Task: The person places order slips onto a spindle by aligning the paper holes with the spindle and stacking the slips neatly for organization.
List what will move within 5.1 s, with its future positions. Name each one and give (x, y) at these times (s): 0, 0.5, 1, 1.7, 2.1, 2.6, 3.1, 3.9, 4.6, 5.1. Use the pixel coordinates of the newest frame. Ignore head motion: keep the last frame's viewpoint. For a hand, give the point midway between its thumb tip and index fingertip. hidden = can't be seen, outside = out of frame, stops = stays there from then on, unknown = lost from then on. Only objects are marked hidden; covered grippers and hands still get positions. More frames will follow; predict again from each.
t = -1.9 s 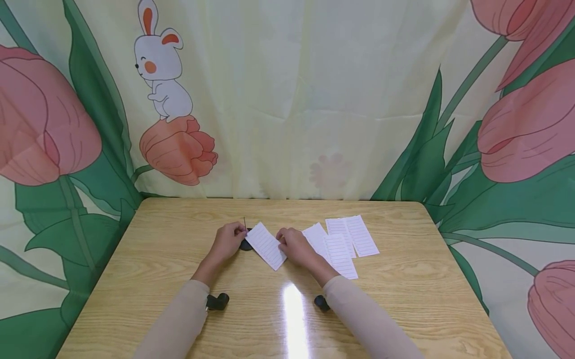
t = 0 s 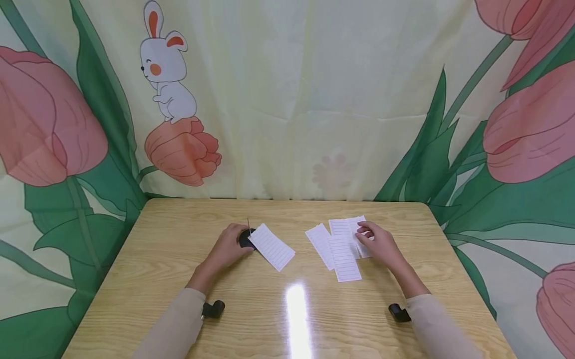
white lined order slip: (359, 232) (359, 232) (364, 237) (363, 236) (365, 235) (366, 235) (368, 235) (373, 224) (359, 215) (346, 209)
left hand: (253, 239) (253, 239) (252, 239) (252, 240) (252, 240) (252, 240) (252, 240) (252, 239) (245, 230) (240, 219)
right hand: (361, 230) (380, 238) (380, 244) (379, 246) (380, 246) (382, 245) (386, 242) (391, 232) (378, 221) (366, 214)

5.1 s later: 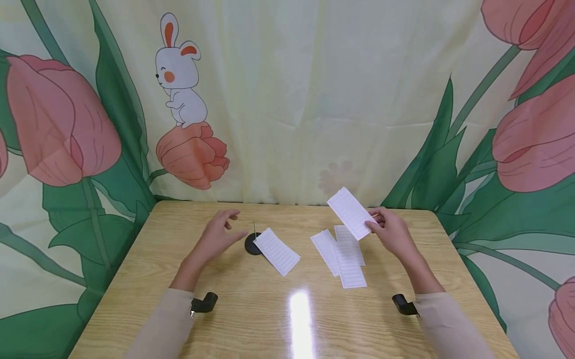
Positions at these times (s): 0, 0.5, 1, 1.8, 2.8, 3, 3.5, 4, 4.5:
white lined order slip: (351, 212) (332, 210) (312, 211) (289, 214) (278, 222) stops
left hand: (246, 222) (249, 210) (260, 202) (266, 204) (257, 212) (256, 213) stops
right hand: (371, 220) (353, 216) (331, 217) (309, 219) (297, 225) stops

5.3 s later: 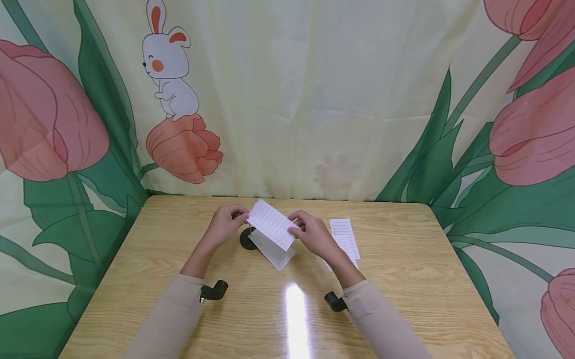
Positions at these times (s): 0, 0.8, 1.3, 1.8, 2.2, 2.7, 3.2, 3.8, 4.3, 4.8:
white lined order slip: (272, 224) (272, 234) (271, 240) (271, 243) stops
left hand: (250, 216) (250, 224) (252, 229) (253, 231) stops
right hand: (291, 227) (290, 238) (289, 243) (288, 247) (287, 248) (287, 249) (287, 250) (289, 247) (297, 244) (320, 241)

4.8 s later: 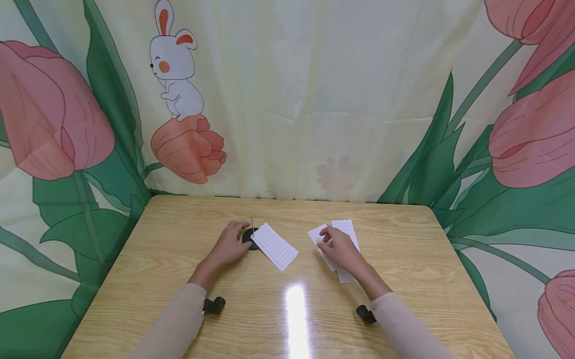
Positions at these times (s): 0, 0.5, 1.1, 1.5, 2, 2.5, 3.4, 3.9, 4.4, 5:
white lined order slip: (346, 272) (346, 272) (346, 272) (347, 259) (348, 259) (348, 258) (350, 258) (351, 254) (356, 245) (352, 232)
right hand: (322, 241) (347, 247) (360, 262) (358, 268) (360, 269) (361, 267) (364, 264) (367, 259) (371, 250) (368, 236)

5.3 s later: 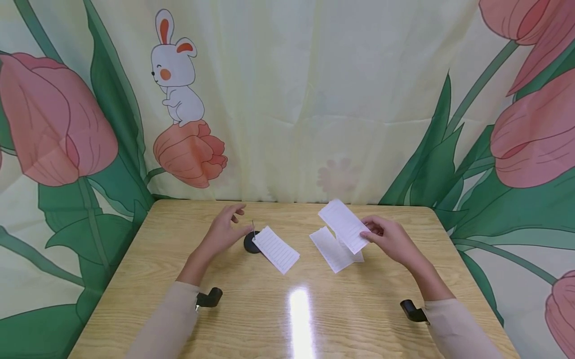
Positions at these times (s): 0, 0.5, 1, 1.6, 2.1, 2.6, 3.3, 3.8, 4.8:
white lined order slip: (344, 225) (334, 219) (319, 219) (310, 221) (298, 220) (285, 216) (277, 220) stops
left hand: (252, 216) (263, 205) (282, 203) (288, 209) (278, 207) (264, 205) (257, 211) (255, 215) (254, 216)
right hand: (365, 232) (354, 224) (339, 223) (327, 225) (316, 225) (303, 220) (296, 220) stops

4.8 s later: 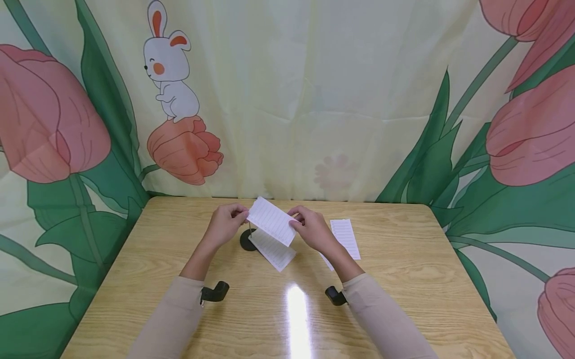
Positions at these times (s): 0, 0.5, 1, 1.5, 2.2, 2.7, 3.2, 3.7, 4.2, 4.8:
white lined order slip: (272, 221) (272, 222) (272, 224) (272, 229) (271, 240) (271, 245) stops
left hand: (250, 214) (250, 216) (250, 215) (251, 219) (252, 228) (253, 233) stops
right hand: (291, 220) (291, 221) (290, 225) (290, 229) (288, 242) (287, 248) (287, 247) (288, 247) (298, 243) (337, 236)

